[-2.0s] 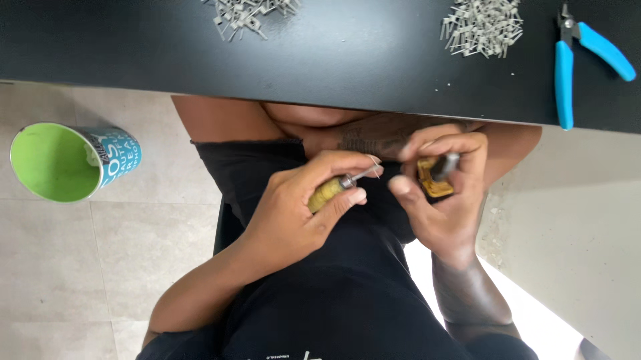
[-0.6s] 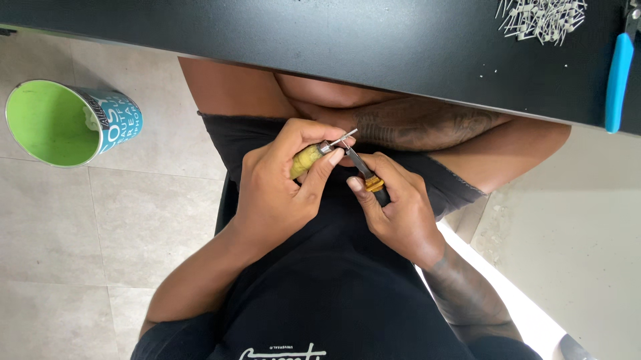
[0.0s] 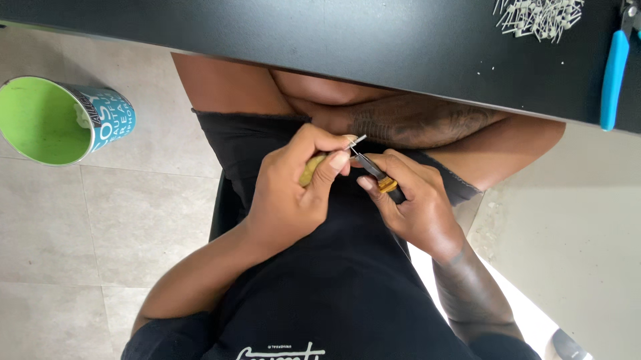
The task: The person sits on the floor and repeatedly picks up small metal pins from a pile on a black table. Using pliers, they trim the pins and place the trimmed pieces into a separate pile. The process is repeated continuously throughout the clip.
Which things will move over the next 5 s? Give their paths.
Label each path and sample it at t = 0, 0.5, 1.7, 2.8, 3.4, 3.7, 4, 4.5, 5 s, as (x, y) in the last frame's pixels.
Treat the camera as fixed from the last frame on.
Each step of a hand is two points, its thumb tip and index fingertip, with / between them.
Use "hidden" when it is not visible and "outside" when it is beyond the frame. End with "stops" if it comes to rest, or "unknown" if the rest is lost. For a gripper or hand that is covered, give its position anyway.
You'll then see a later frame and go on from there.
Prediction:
yellow and black pliers: (386, 183) (389, 195) (411, 214) (407, 184) (410, 184) (412, 177) (412, 178) (389, 209) (381, 200)
small yellow-handled screwdriver: (317, 165) (313, 175) (356, 281) (349, 168) (349, 175) (349, 181) (351, 168) (319, 193) (301, 213)
small gray component with wire pins: (353, 147) (355, 168) (365, 275) (362, 160) (364, 159) (366, 145) (355, 152) (324, 192) (306, 205)
left hand: (339, 155)/(345, 146) (349, 154)/(337, 177) (346, 260)/(318, 317) (350, 148)/(351, 182) (362, 149)/(366, 196) (351, 160)/(360, 145) (353, 157)/(347, 144) (314, 187)/(322, 184) (290, 203)/(285, 199)
right hand: (361, 179)/(353, 162) (363, 184)/(361, 168) (396, 205)/(386, 205) (385, 169)/(374, 156) (398, 166)/(379, 160) (409, 149)/(386, 146) (401, 155)/(386, 144) (425, 175)/(367, 160) (389, 171)/(348, 154)

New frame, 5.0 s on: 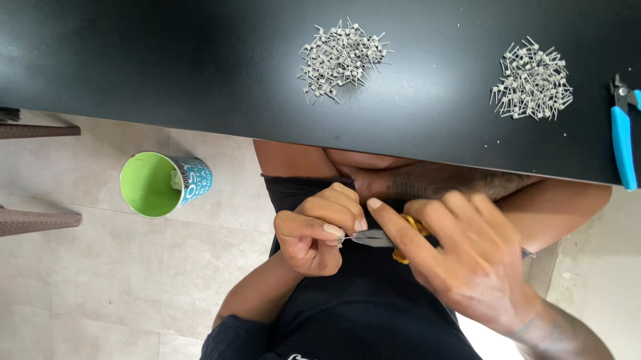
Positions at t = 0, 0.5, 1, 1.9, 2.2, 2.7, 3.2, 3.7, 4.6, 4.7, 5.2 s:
yellow and black pliers: (406, 238) (407, 238) (407, 239) (399, 252) (400, 252) (401, 265) (410, 261) (398, 242) (387, 240) (387, 241) (392, 240)
small yellow-handled screwdriver: (340, 243) (343, 247) (346, 250) (348, 251) (348, 252) (337, 274) (326, 232) (364, 206) (359, 205) (359, 207) (346, 207)
small gray component with wire pins: (344, 237) (346, 243) (348, 247) (349, 246) (349, 246) (342, 267) (353, 258) (373, 210) stops
left hand: (332, 235)/(328, 231) (340, 242)/(340, 235) (344, 242)/(346, 242) (340, 248)/(340, 245) (341, 246)/(342, 243) (335, 259)/(333, 259) (346, 248)/(342, 254) (375, 200)/(364, 218) (369, 195)/(361, 207) (370, 200)/(356, 214) (366, 199)/(358, 212)
right hand: (411, 214)/(377, 200) (390, 217)/(373, 202) (388, 228)/(374, 202) (401, 234)/(374, 214) (396, 232)/(370, 215) (393, 259)/(374, 227) (411, 236)/(384, 234) (380, 245)/(370, 222) (373, 237)/(374, 216) stops

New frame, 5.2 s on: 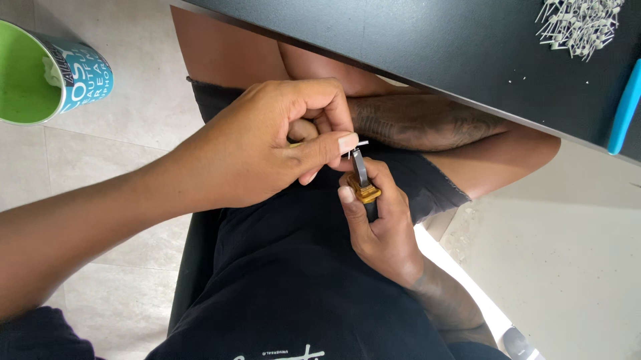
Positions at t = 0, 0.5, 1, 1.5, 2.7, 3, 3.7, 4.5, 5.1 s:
yellow and black pliers: (368, 192) (488, 76) (495, 42) stops
blue-handled wire cutters: (627, 105) (627, 105) outside (553, 108) (476, 155) (440, 122) (427, 133) (529, 127) (635, 73)
small yellow-handled screwdriver: (320, 147) (362, 149) (386, 152) (429, 138) (429, 159) (411, 160) (406, 159) (453, 143) hidden
small gray component with wire pins: (354, 150) (378, 156) (409, 109) (450, 75) (441, 106) (421, 101) (417, 99) (499, 85) hidden
left hand: (347, 140)/(337, 155) (377, 151)/(352, 163) (394, 102)/(384, 104) (429, 86)/(418, 95) (420, 114)/(418, 111) (404, 113)/(388, 109) (402, 106)/(391, 104) (465, 84)/(459, 75) (404, 149)/(417, 164)
right hand: (344, 189)/(339, 161) (480, 70)/(505, 25) (635, 71)/outside outside (510, 184)/(444, 124) (491, 175)/(398, 104) (466, 173)/(388, 115) (608, 174)/(480, 99) (514, 59)/(575, 31)

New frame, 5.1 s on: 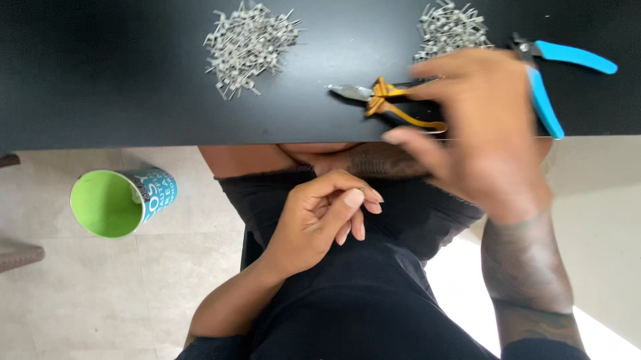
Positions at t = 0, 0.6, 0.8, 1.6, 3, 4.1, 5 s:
yellow and black pliers: (388, 100) (303, 74) (309, 79) (429, 191) (369, 236) (381, 254) (372, 228)
small yellow-handled screwdriver: hidden hidden hidden (323, 211) (294, 223) (331, 316) (310, 222)
small gray component with wire pins: hidden hidden hidden (365, 187) (330, 214) (343, 301) (337, 202)
left hand: (355, 190)/(374, 198) (345, 204)/(363, 210) (343, 204)/(361, 210) (358, 214)/(363, 173) (323, 206)/(327, 229) (334, 302)/outside (325, 202)/(338, 208)
right hand: (409, 104)/(442, 74) (297, 66)/(283, 51) (291, 70)/(294, 58) (366, 187)/(367, 182) (343, 229)/(343, 223) (366, 254)/(353, 244) (354, 212)/(343, 206)

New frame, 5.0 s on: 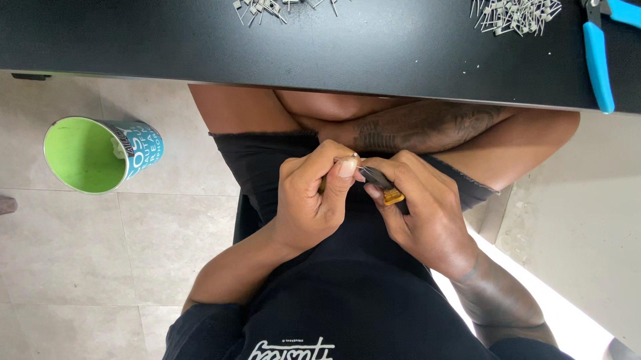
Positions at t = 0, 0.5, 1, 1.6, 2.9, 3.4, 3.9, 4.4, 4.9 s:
yellow and black pliers: (392, 195) (403, 185) (402, 182) (416, 176) (373, 196) (370, 199) (368, 209) (367, 214) (372, 231)
small yellow-handled screwdriver: (327, 183) (341, 178) (340, 180) (351, 180) (306, 216) (307, 213) (309, 217) (311, 217) (300, 249)
small gray component with wire pins: (359, 163) (357, 162) (355, 159) (363, 148) (308, 212) (308, 212) (309, 210) (310, 209) (306, 240)
left hand: (348, 161)/(357, 170) (344, 150)/(347, 187) (351, 147)/(353, 195) (353, 162)/(360, 149) (304, 214)/(308, 206) (300, 202)/(300, 203) (300, 213)/(303, 211) (301, 210)/(301, 209) (298, 227)/(294, 233)
right hand: (373, 176)/(362, 168) (380, 174)/(374, 166) (389, 166)/(373, 165) (415, 154)/(387, 152) (356, 181)/(339, 157) (354, 197)/(336, 158) (367, 200)/(342, 170) (374, 187)/(340, 174) (359, 221)/(338, 193)

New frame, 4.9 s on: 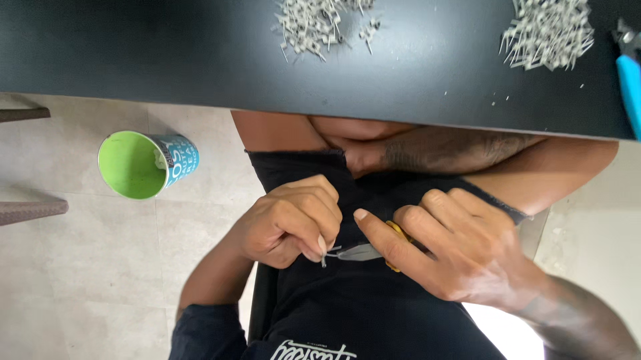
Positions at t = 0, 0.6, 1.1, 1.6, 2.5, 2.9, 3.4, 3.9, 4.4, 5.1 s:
yellow and black pliers: (394, 247) (448, 242) (382, 215) (380, 211) (387, 216) (448, 135) (444, 85) stops
blue-handled wire cutters: (631, 75) (631, 75) (631, 75) (631, 75) (631, 75) (631, 75) (640, 65) (464, 159) (414, 144) (427, 151)
small yellow-handled screwdriver: (324, 260) (340, 197) (350, 177) (350, 180) (344, 183) (355, 179) (357, 181) (394, 166) (376, 165) (387, 166)
small gray component with wire pins: (330, 252) (346, 199) (363, 179) (362, 179) (358, 185) (371, 176) (353, 143) (389, 124) (373, 116) (386, 116)
left hand: (322, 239)/(318, 244) (340, 196)/(342, 200) (365, 168)/(356, 188) (360, 171)/(354, 187) (353, 177)/(345, 190) (370, 185)/(361, 197) (333, 147)/(340, 148) (372, 133)/(375, 126) (356, 127)/(358, 124) (369, 125)/(369, 126)
right hand: (382, 237)/(362, 209) (419, 218)/(397, 211) (367, 218)/(360, 192) (364, 212)/(360, 194) (371, 210)/(367, 194) (441, 150)/(455, 115) (611, 81)/outside (463, 185)/(434, 132) (421, 178)/(389, 124) (420, 178)/(392, 133)

